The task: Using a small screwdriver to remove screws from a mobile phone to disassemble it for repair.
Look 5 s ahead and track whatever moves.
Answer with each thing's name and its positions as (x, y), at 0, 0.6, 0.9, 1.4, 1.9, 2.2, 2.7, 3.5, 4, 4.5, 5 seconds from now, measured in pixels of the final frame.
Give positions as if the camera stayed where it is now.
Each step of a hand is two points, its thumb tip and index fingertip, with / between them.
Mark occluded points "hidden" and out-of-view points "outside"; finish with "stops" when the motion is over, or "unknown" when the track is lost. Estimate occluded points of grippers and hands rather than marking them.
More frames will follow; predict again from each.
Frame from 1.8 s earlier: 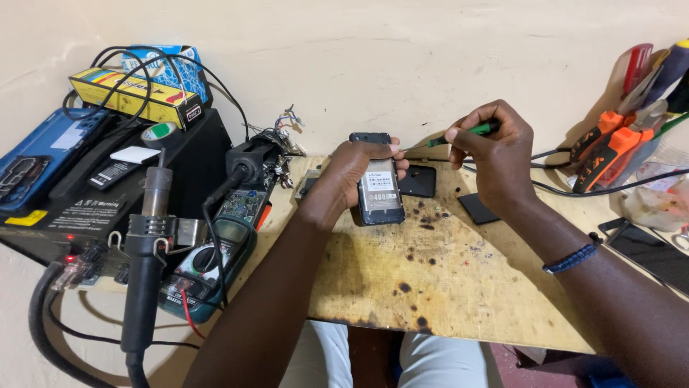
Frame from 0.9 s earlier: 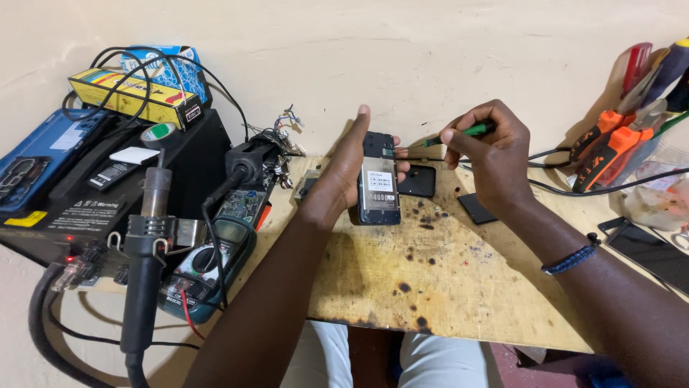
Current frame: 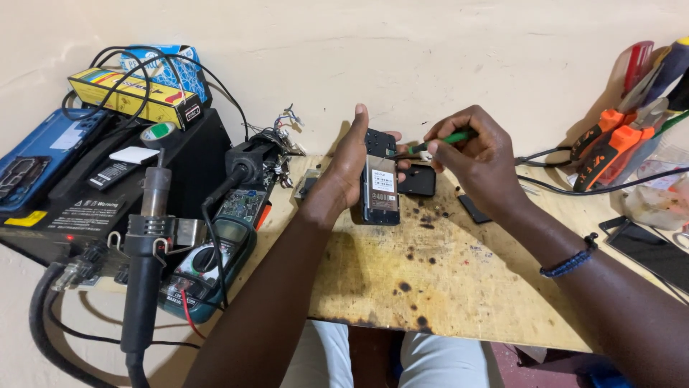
opened mobile phone: (380, 178) (380, 177) (380, 177) (381, 176) (383, 175) (380, 172) (379, 168) (372, 157) (373, 158) stops
small green screwdriver: (436, 143) (436, 142) (434, 141) (437, 142) (438, 140) (452, 129) (472, 122) (464, 146) stops
left hand: (359, 106)/(401, 136) (353, 106)/(399, 130) (349, 108)/(401, 129) (345, 107)/(401, 130) (349, 106)/(404, 128) (339, 105)/(405, 119) (333, 101)/(402, 114) (317, 98)/(384, 99) (320, 97)/(389, 100) (323, 95)/(393, 101) (328, 95)/(400, 104)
right hand: (432, 145)/(442, 137) (428, 145)/(433, 118) (429, 149)/(433, 112) (431, 140)/(436, 121) (436, 146)/(443, 120) (450, 124)/(471, 101) (477, 114)/(491, 102) (464, 140)/(473, 124) stops

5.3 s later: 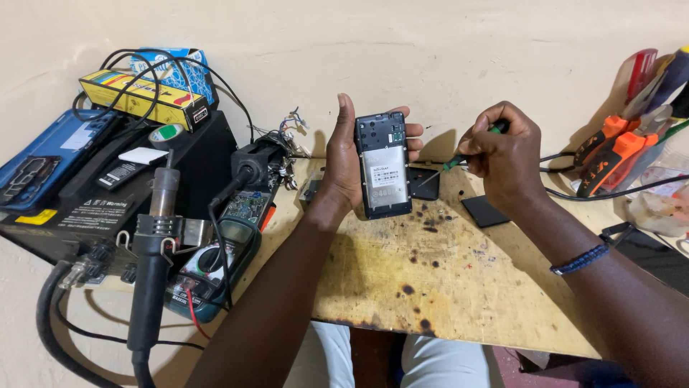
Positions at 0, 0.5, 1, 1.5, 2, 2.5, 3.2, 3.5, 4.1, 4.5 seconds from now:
opened mobile phone: (383, 165) (384, 167) (384, 168) (382, 171) (375, 169) (377, 170) (392, 187) stops
small green screwdriver: (467, 152) (467, 152) (468, 152) (460, 154) (444, 157) (445, 156) (438, 146) (430, 151) stops
left hand: (339, 98)/(409, 107) (344, 98)/(413, 111) (349, 98)/(415, 112) (352, 100)/(408, 122) (343, 103)/(390, 122) (344, 105)/(390, 124) (368, 122)/(413, 150) stops
right hand: (468, 148)/(476, 131) (467, 147)/(475, 130) (469, 146)/(477, 131) (461, 151)/(466, 139) (438, 158)/(445, 152) (438, 157)/(447, 151) (437, 144)/(448, 138) (430, 149)/(441, 141) stops

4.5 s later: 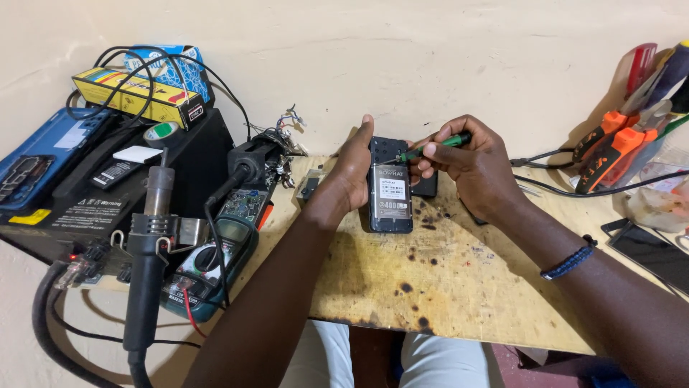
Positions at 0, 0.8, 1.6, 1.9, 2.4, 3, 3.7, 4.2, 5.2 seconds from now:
opened mobile phone: (390, 185) (389, 183) (389, 183) (390, 183) (393, 182) (394, 182) (394, 183) (394, 182) (384, 164)
small green screwdriver: (427, 149) (431, 146) (430, 147) (432, 146) (439, 143) (440, 141) (442, 140) (442, 139) hidden
left hand: (367, 118)/(412, 146) (361, 118)/(407, 140) (361, 116)/(408, 139) (362, 116)/(406, 138) (366, 110)/(405, 130) (365, 110)/(401, 131) (365, 109)/(402, 130) (364, 109)/(405, 130) (348, 98)/(385, 101)
right hand: (430, 145)/(438, 139) (430, 144)/(444, 136) (430, 143)/(443, 136) (429, 144)/(443, 139) (438, 138)/(442, 132) (438, 135)/(440, 121) (438, 142)/(443, 119) (436, 151)/(441, 130) (439, 157)/(428, 165)

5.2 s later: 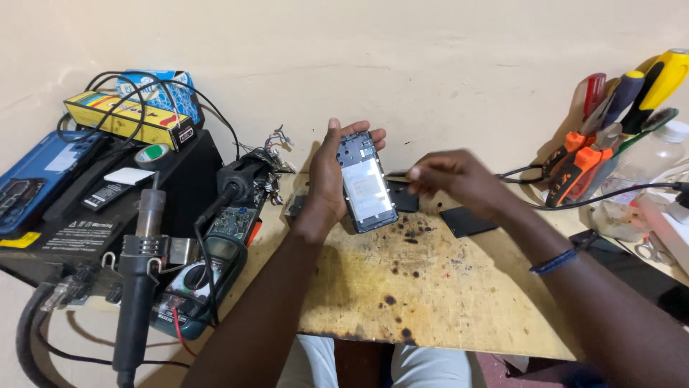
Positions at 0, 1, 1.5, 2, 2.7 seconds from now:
opened mobile phone: (366, 181) (378, 148) (380, 181) (382, 190) (382, 192)
left hand: (332, 121)/(367, 123) (331, 129)/(339, 126) (347, 171)/(357, 156) (354, 188)/(356, 176) (353, 187)/(367, 175)
right hand: (417, 174)/(407, 182) (422, 162)/(418, 150) (405, 212)/(407, 201) (407, 209)/(409, 208) (475, 67)/(475, 76)

